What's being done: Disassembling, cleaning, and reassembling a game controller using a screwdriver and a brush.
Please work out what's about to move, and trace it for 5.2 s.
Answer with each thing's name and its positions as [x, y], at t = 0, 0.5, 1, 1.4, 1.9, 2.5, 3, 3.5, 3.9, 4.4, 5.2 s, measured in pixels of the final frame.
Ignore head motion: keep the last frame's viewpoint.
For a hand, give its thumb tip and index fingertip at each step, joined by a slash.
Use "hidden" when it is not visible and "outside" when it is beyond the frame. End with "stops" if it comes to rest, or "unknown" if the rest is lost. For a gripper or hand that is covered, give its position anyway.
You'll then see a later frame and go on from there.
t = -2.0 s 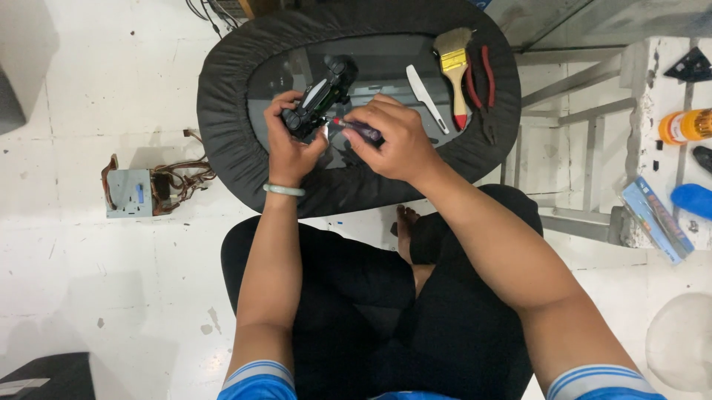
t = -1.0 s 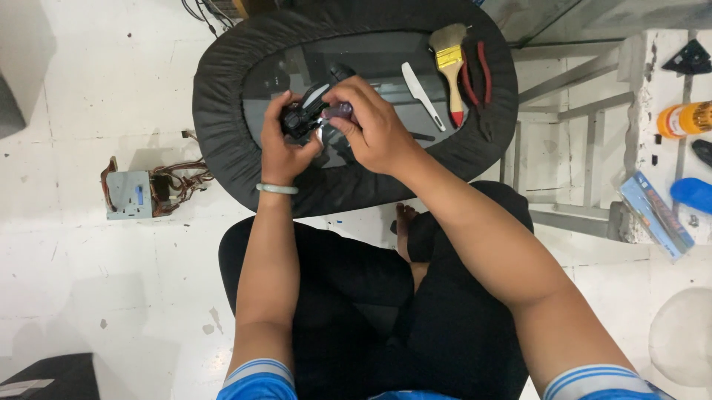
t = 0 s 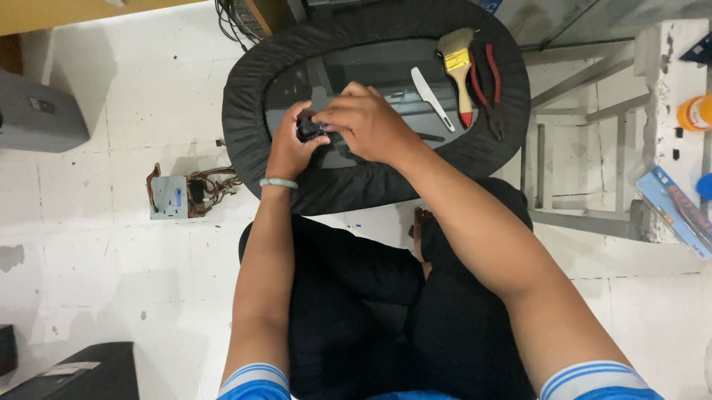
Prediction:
black game controller: [313, 126] [319, 133] [318, 132] [320, 130] [321, 128] [321, 129] [321, 128] [322, 130] [323, 128] [332, 126] [342, 119]
screwdriver with dark and red handle: [326, 126] [331, 131] [331, 130] [336, 129] [338, 123] [333, 125] [332, 122] [331, 124] [327, 119] [334, 110] [386, 102]
left hand: [332, 139]/[308, 103] [340, 135]/[322, 122] stops
right hand: [326, 124]/[315, 119] [328, 140]/[327, 127] [328, 141]/[329, 126] [330, 137]/[331, 127] [330, 125]/[328, 119] [332, 125]/[324, 115] [332, 121]/[324, 117] [339, 116]/[327, 122] [336, 123]/[324, 130] [335, 109]/[335, 103] [408, 147]/[398, 116]

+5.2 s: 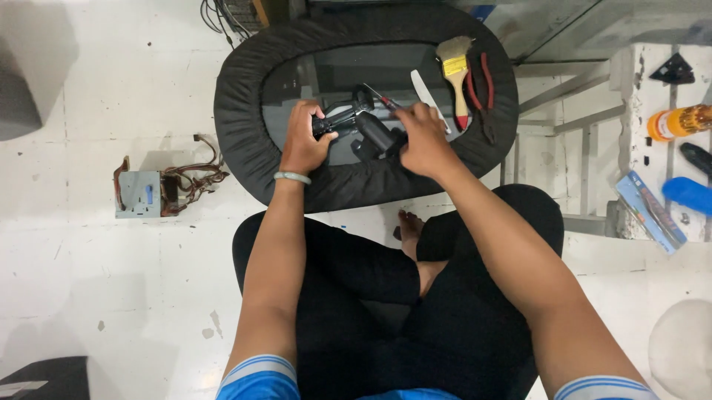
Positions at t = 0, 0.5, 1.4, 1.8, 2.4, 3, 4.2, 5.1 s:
black handheld air blower: [375, 136] [374, 131] [370, 141] [368, 146] [392, 142] [392, 143] [375, 124] [361, 129]
right hand: [405, 147]/[397, 116] [367, 145]/[368, 125] [360, 166]/[361, 142] [366, 162]/[371, 151] [397, 124]/[374, 156] [391, 131]/[377, 160] [371, 125]/[371, 141] [368, 136]/[358, 130]

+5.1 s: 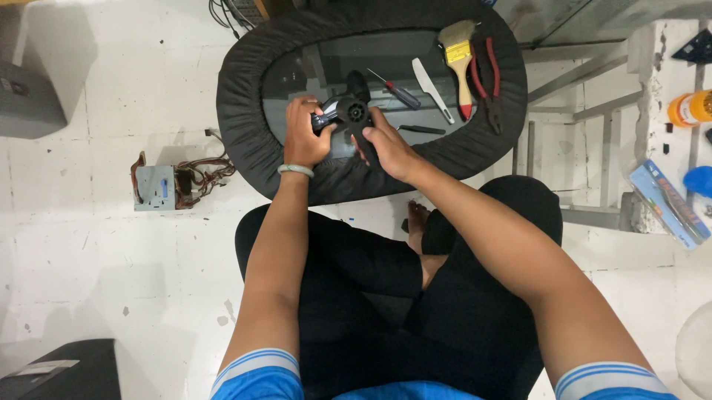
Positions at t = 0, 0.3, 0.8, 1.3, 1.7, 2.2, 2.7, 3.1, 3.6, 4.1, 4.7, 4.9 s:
black handheld air blower: [358, 122] [356, 129] [349, 127] [333, 149] [336, 145] [341, 141] [342, 143] [340, 145] [344, 140] [347, 140] [348, 144] [347, 146]
left hand: [339, 123]/[319, 116] [333, 125]/[318, 115] [332, 125]/[318, 115] [337, 122]/[319, 116] [334, 121]/[319, 116] [328, 122]/[319, 116] [324, 124]/[319, 117] [328, 125]/[319, 116] [325, 122]/[319, 116] [327, 121]/[319, 116] [335, 122]/[320, 117] [334, 123]/[320, 117]
right hand: [364, 129]/[355, 123] [363, 130]/[347, 129] [353, 134]/[348, 131] [343, 169]/[338, 136] [344, 165]/[342, 133] [351, 160]/[348, 130] [359, 160]/[349, 130] [355, 161]/[344, 131] [357, 156]/[348, 125] [351, 162]/[350, 130] [366, 154]/[351, 134] [363, 156]/[350, 135]

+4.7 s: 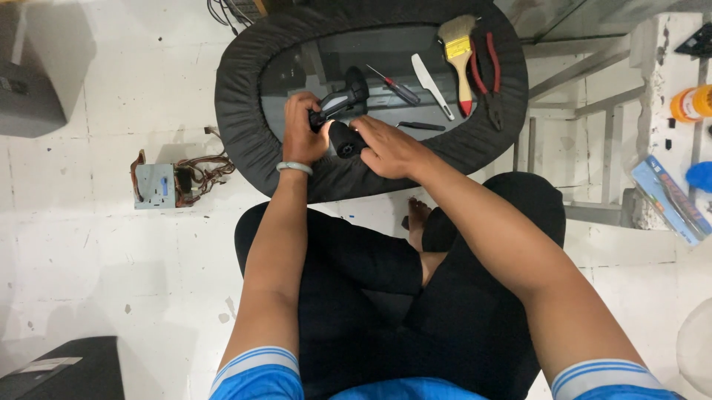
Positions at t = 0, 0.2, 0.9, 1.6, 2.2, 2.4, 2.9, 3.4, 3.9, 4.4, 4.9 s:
right hand: [364, 149]/[349, 129] [361, 152]/[347, 131] [361, 153]/[346, 130] [357, 151]/[342, 126] [358, 155]/[348, 125] [359, 157]/[348, 125] [358, 155]/[351, 125] [361, 151]/[355, 123] [371, 143]/[368, 116] [366, 146]/[362, 121] [359, 150]/[353, 127]

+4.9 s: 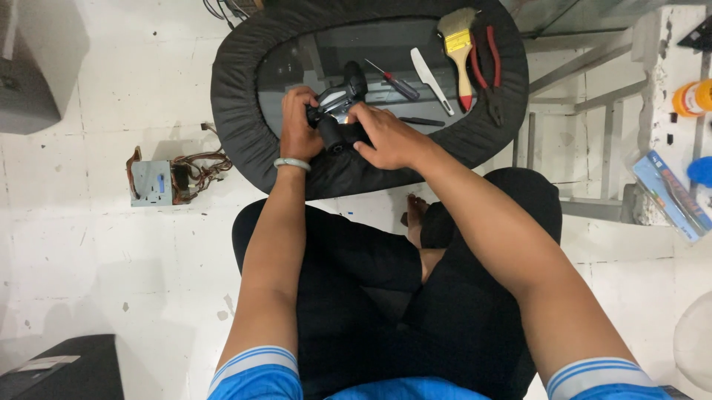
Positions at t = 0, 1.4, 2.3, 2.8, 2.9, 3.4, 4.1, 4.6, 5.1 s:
black game controller: [337, 97] [337, 96] [337, 95] [338, 96] [337, 96] [331, 88] [322, 83] [333, 77] [322, 75]
black handheld air blower: [338, 133] [341, 134] [342, 133] [343, 134] [343, 134] [343, 123] [343, 124] [343, 120] [342, 118]
left hand: [326, 113]/[315, 107] [324, 115]/[314, 108] [323, 116]/[314, 108] [326, 114]/[313, 108] [326, 115]/[313, 108] [324, 110]/[310, 104] [325, 101]/[298, 100] [315, 102]/[308, 94] [318, 92]/[299, 88]
right hand: [357, 146]/[352, 123] [359, 146]/[357, 123] [359, 143]/[359, 120] [358, 143]/[357, 114] [361, 152]/[354, 118] [360, 141]/[350, 103] [349, 148]/[343, 112] [350, 149]/[342, 112] [352, 155]/[341, 106]

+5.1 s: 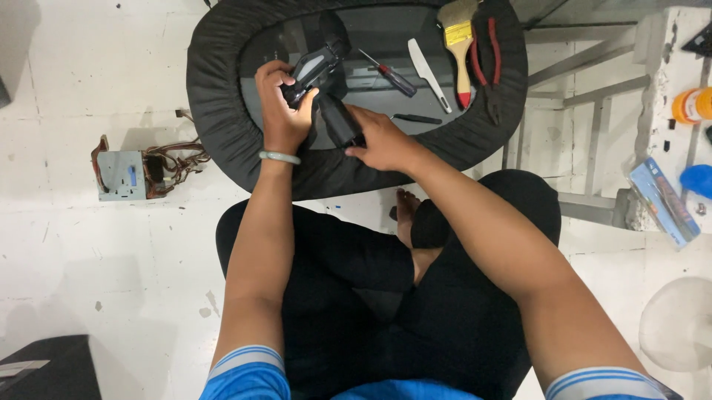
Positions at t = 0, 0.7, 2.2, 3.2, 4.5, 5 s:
black game controller: [316, 69] [317, 73] [345, 95] [347, 100] [374, 118] [370, 119]
left hand: [311, 88]/[290, 84] [310, 92]/[290, 85] [317, 114]/[308, 66] [312, 105]/[313, 67] [364, 134]/[338, 75] [329, 131]/[338, 81]
right hand: [346, 155]/[335, 102] [351, 81]/[340, 42] [361, 108]/[362, 49] [403, 74]/[371, 53] [398, 123]/[392, 73] [382, 129]/[385, 71]

